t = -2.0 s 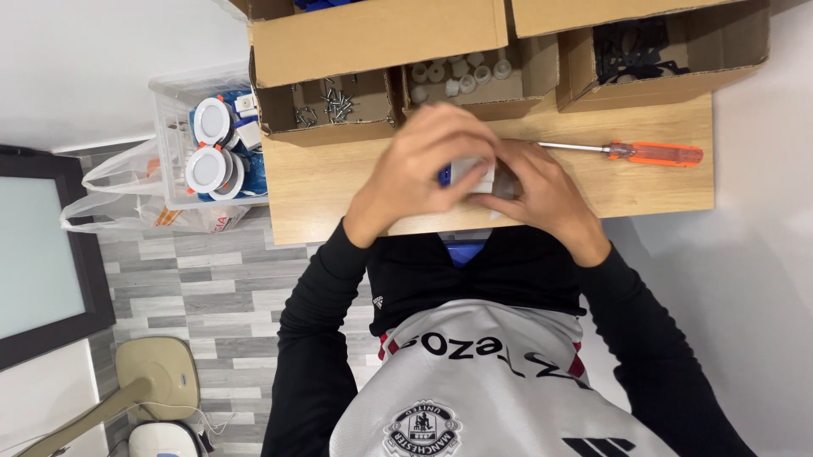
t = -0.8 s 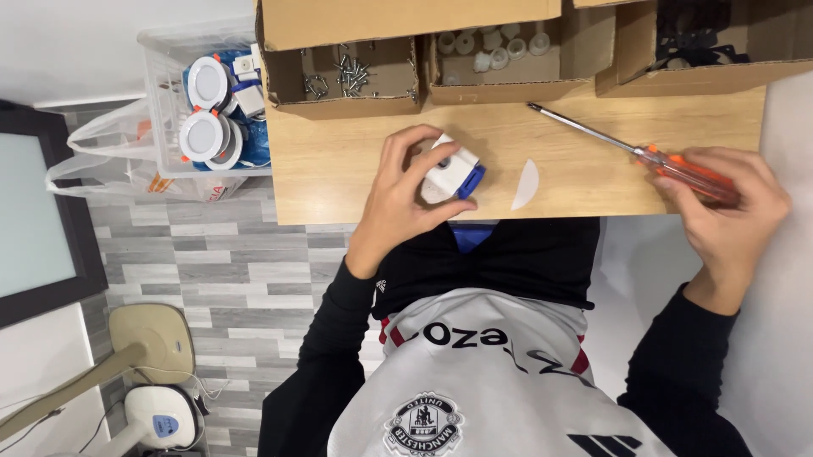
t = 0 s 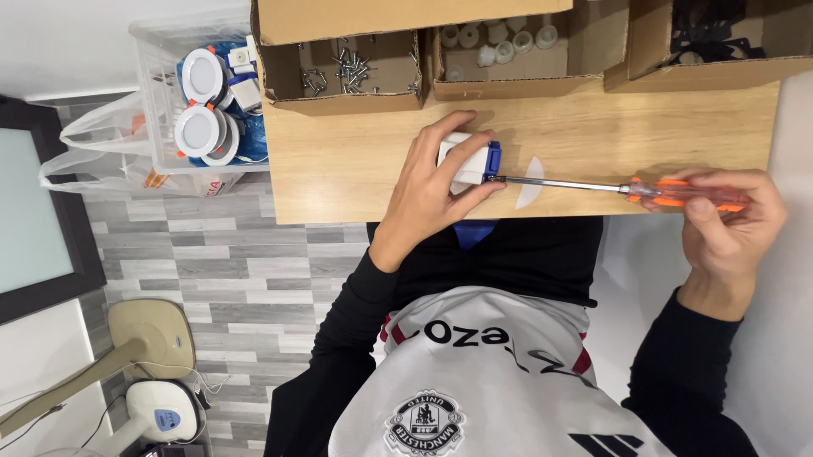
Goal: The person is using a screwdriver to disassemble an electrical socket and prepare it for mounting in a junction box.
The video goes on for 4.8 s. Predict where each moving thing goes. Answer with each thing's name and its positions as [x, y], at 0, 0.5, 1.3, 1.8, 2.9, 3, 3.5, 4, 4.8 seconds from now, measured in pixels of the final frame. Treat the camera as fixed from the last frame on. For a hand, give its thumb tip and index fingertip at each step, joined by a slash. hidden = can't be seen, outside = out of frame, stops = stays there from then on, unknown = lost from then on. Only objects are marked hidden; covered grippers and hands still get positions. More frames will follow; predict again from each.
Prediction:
right hand: [691, 198]/[699, 184] [677, 197]/[673, 190] [661, 198]/[662, 189] [668, 186]/[652, 186] [674, 184]/[659, 182] [661, 195]/[662, 187] [663, 192]/[663, 185] [667, 187]/[662, 182] [652, 208]/[673, 191]

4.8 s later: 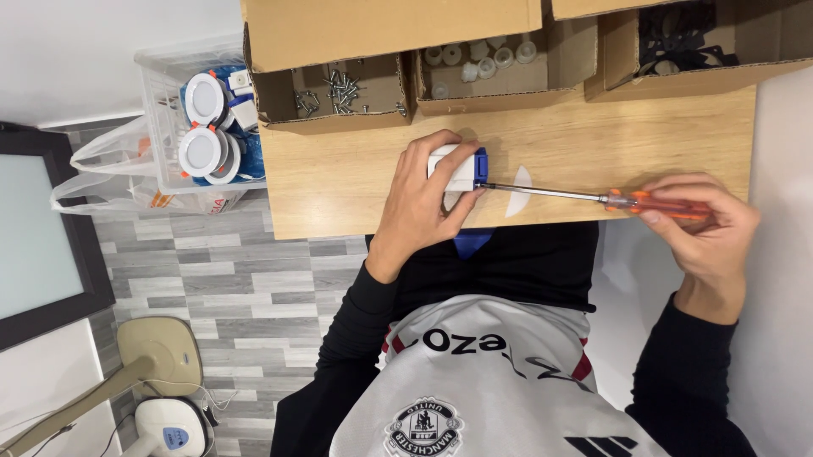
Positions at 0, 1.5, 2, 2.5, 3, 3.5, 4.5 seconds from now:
orange-handled screwdriver: [601, 198] [602, 201] [607, 199] [635, 192] [635, 177] [629, 187] [611, 189]
left hand: [483, 186]/[475, 144] [475, 188]/[470, 144] [477, 186]/[469, 146] [429, 143]/[430, 134] [463, 184]/[450, 144] [487, 201]/[476, 150] [482, 190]/[486, 158]
right hand: [640, 211]/[658, 194] [653, 199]/[652, 191] [650, 219]/[666, 208] [685, 217]/[702, 208] [697, 207]/[711, 191] [701, 198]/[711, 186] [676, 201]/[686, 186]

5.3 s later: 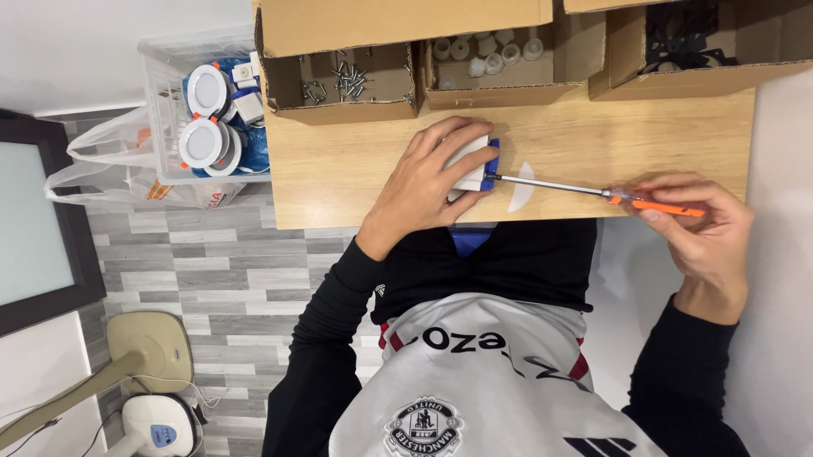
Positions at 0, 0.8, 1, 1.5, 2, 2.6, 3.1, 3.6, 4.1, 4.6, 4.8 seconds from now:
right hand: [642, 215]/[660, 200] [649, 207]/[660, 187] [653, 192]/[649, 190] [662, 188]/[646, 189] [651, 198]/[654, 180] [657, 197]/[649, 184] [639, 210]/[655, 187] [639, 212]/[660, 193] [643, 213]/[659, 199] [651, 204]/[657, 193] [645, 213]/[669, 192]

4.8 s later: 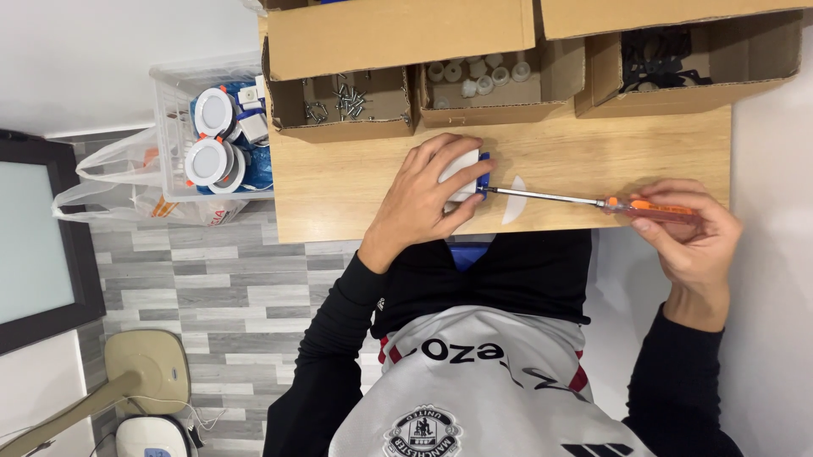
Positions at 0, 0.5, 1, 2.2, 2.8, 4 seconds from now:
orange-handled screwdriver: [597, 203] [596, 202] [598, 201] [622, 196] [623, 202] [611, 209]
left hand: [480, 192]/[490, 166] [477, 189]/[489, 167] [479, 187]/[491, 166] [422, 161]/[418, 156] [497, 205]/[479, 155] [493, 197]/[498, 183]
right hand: [634, 222]/[655, 201] [633, 219]/[649, 205] [646, 211]/[650, 203] [665, 230]/[683, 219] [690, 223]/[699, 213] [682, 219]/[687, 212]

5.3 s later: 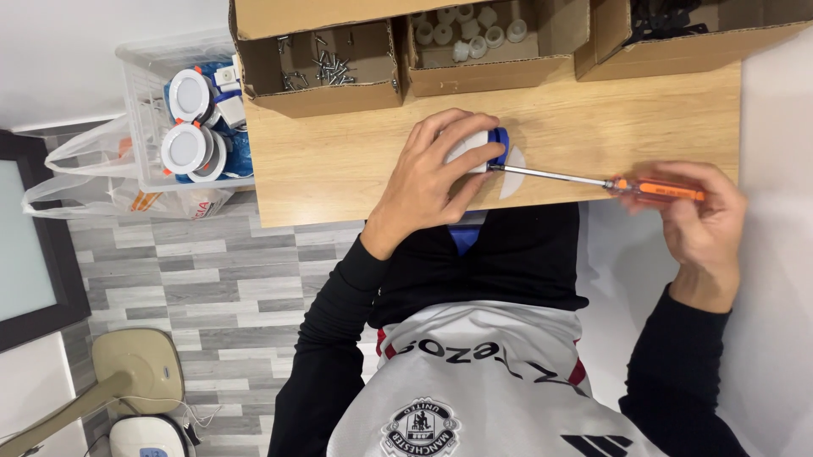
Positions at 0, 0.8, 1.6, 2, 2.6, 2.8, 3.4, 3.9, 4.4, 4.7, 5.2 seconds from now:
right hand: [670, 199]/[659, 167] [661, 175]/[654, 180] [654, 193]/[671, 176] [662, 181]/[659, 172] [658, 189]/[668, 175] [661, 187]/[658, 172] [657, 193]/[654, 173] [647, 199]/[667, 181] [653, 196]/[670, 183] [666, 181]/[655, 174] [664, 193]/[658, 172]

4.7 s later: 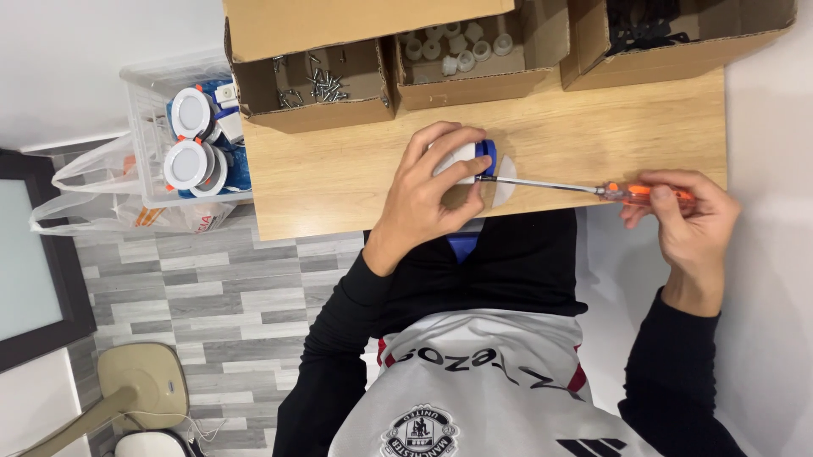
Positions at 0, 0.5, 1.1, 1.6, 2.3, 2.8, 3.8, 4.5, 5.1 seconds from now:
orange-handled screwdriver: [596, 190] [596, 189] [601, 186] [606, 190] [620, 182] [624, 175] [617, 183] [606, 187] [601, 187]
left hand: [480, 176]/[486, 166] [479, 177]/[487, 166] [477, 178]/[486, 166] [481, 176]/[485, 167] [425, 134]/[425, 126] [421, 141]/[407, 132] [491, 188]/[475, 160] [485, 186]/[481, 160] [488, 188]/[481, 168]
right hand: [655, 186]/[645, 179] [653, 198]/[647, 177] [649, 206]/[665, 191] [668, 204]/[670, 192] [682, 209]/[688, 195] [679, 207]/[692, 191] [700, 192]/[696, 184] [683, 193]/[682, 185] [678, 191]/[676, 182]

